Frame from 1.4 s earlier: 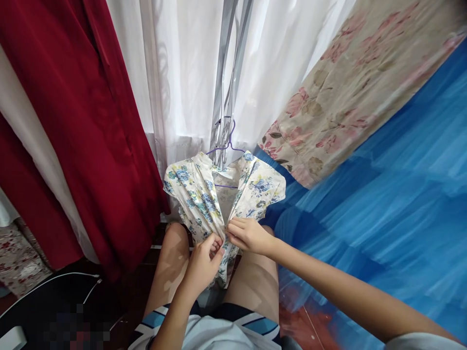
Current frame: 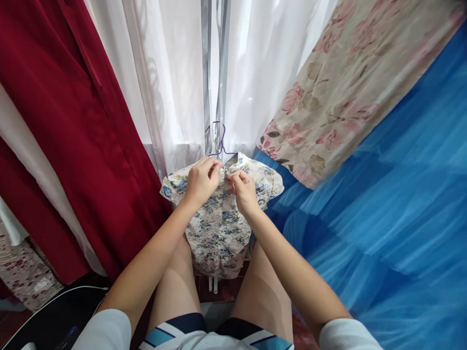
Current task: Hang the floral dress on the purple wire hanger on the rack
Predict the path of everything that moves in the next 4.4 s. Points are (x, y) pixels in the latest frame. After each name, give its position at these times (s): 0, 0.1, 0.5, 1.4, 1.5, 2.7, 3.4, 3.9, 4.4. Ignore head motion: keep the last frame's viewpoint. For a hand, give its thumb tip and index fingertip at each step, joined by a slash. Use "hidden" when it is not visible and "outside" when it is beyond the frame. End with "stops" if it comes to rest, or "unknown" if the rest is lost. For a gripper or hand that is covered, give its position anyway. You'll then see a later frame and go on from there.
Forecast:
white dress with blue floral print: (219, 214) (220, 213) (224, 215) (225, 270) (225, 274) (211, 215) (223, 215) (233, 227) (223, 221)
left hand: (222, 165)/(223, 170) (208, 155)/(210, 159) (168, 188)/(171, 191) (235, 221)/(241, 226) (227, 220)/(231, 225) (175, 173)/(177, 175) (196, 170)/(197, 172) (197, 164)/(199, 165) (177, 164)/(176, 172)
right hand: (229, 177)/(232, 183) (229, 183)/(232, 189) (242, 207)/(243, 212) (244, 238)/(225, 252) (242, 245)/(230, 268) (242, 185)/(246, 191) (271, 180)/(275, 165) unknown

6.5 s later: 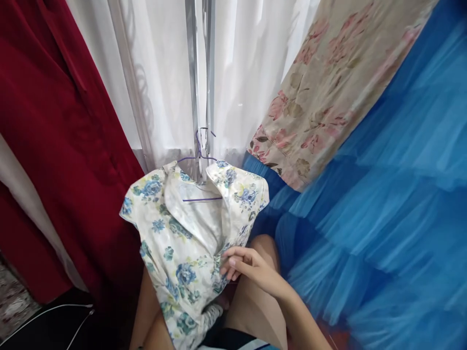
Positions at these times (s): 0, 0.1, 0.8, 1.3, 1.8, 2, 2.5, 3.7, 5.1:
white dress with blue floral print: (196, 248) (194, 248) (196, 238) (198, 229) (200, 224) (197, 224) (197, 226) (188, 222) (212, 219)
right hand: (229, 261)/(222, 262) (225, 260)/(220, 262) (221, 256)/(226, 270) (214, 263)/(218, 278) (208, 268)/(210, 281) (205, 266)/(207, 279) (202, 190)/(201, 197) (200, 189)/(198, 196) (211, 228)/(216, 231)

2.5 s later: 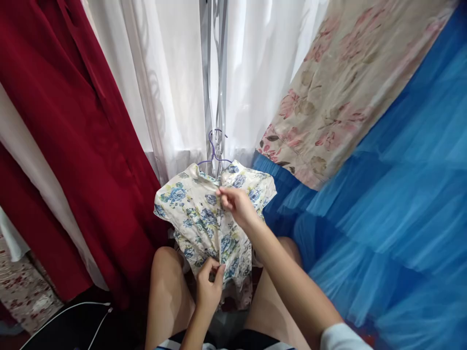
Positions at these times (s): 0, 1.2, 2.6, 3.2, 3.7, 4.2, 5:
white dress with blue floral print: (215, 224) (209, 220) (228, 217) (225, 215) (221, 229) (244, 275) (226, 225)
left hand: (223, 266)/(221, 274) (198, 167)/(200, 167) (173, 193)/(174, 193) (166, 187)/(163, 184) (205, 218)/(203, 216) (228, 253)/(245, 237) (189, 217)/(186, 226)
right hand: (221, 188)/(219, 195) (217, 187)/(216, 195) (228, 226)/(234, 229) (229, 236)/(231, 238) (227, 250)/(229, 248) (256, 277)/(241, 265) (239, 169)/(239, 169)

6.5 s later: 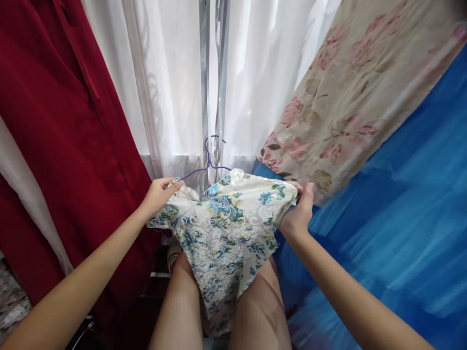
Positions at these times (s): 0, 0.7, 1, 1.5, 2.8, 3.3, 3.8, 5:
white dress with blue floral print: (223, 238) (159, 308) (146, 322) (227, 260) (206, 243) (209, 244) (229, 231) (214, 231)
purple wire hanger: (210, 169) (142, 232) (179, 235) (249, 182) (217, 177) stops
left hand: (183, 184)/(180, 190) (163, 190)/(168, 204) (230, 215)/(231, 206) unknown
right hand: (289, 187)/(262, 191) (213, 290)/(201, 257) (224, 259)/(225, 210) (272, 226)/(280, 192) (216, 258)/(209, 238) (216, 246)/(217, 256) (217, 264)/(222, 281) (226, 184)/(226, 191)

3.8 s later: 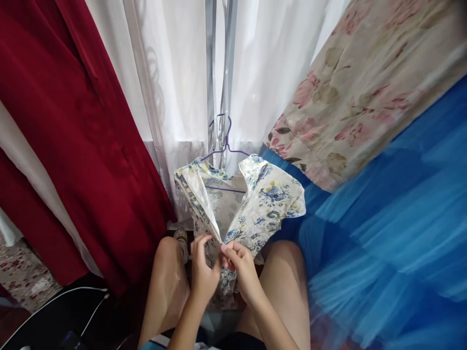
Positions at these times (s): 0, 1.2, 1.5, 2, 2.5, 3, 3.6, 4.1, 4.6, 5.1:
white dress with blue floral print: (233, 214) (219, 213) (223, 209) (228, 222) (226, 209) (236, 205) (247, 212) (247, 255) (260, 304) (248, 303)
left hand: (214, 250)/(210, 237) (218, 271)/(217, 276) (220, 265)/(221, 269) (231, 185)/(231, 188) (164, 164)/(167, 170) (194, 203)/(194, 206) (214, 211)/(215, 215) (244, 237)/(246, 243) (247, 260)/(264, 260) (180, 256)/(178, 261)
right hand: (222, 244)/(227, 259) (232, 166)/(232, 173) (231, 177)/(236, 187) (234, 186)/(239, 196) (224, 206)/(226, 212) (245, 213)/(250, 225) (252, 223)/(256, 231) (246, 244)/(244, 239) (285, 258)/(253, 276) (296, 325)/(275, 313)

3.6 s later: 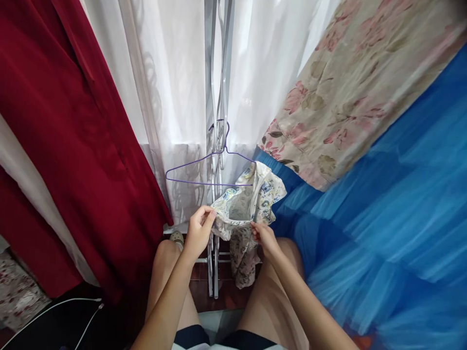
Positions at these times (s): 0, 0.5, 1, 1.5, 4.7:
white dress with blue floral print: (247, 212) (249, 252) (265, 296) (252, 298) (225, 227)
left hand: (216, 212)/(217, 215) (247, 235)/(249, 241) (252, 256)/(266, 256) (183, 258)/(181, 263) (155, 180)/(172, 172)
right hand: (251, 222)/(255, 230) (247, 243)/(245, 238) (286, 253)/(256, 271) (299, 313)/(279, 304) (277, 183)/(262, 182)

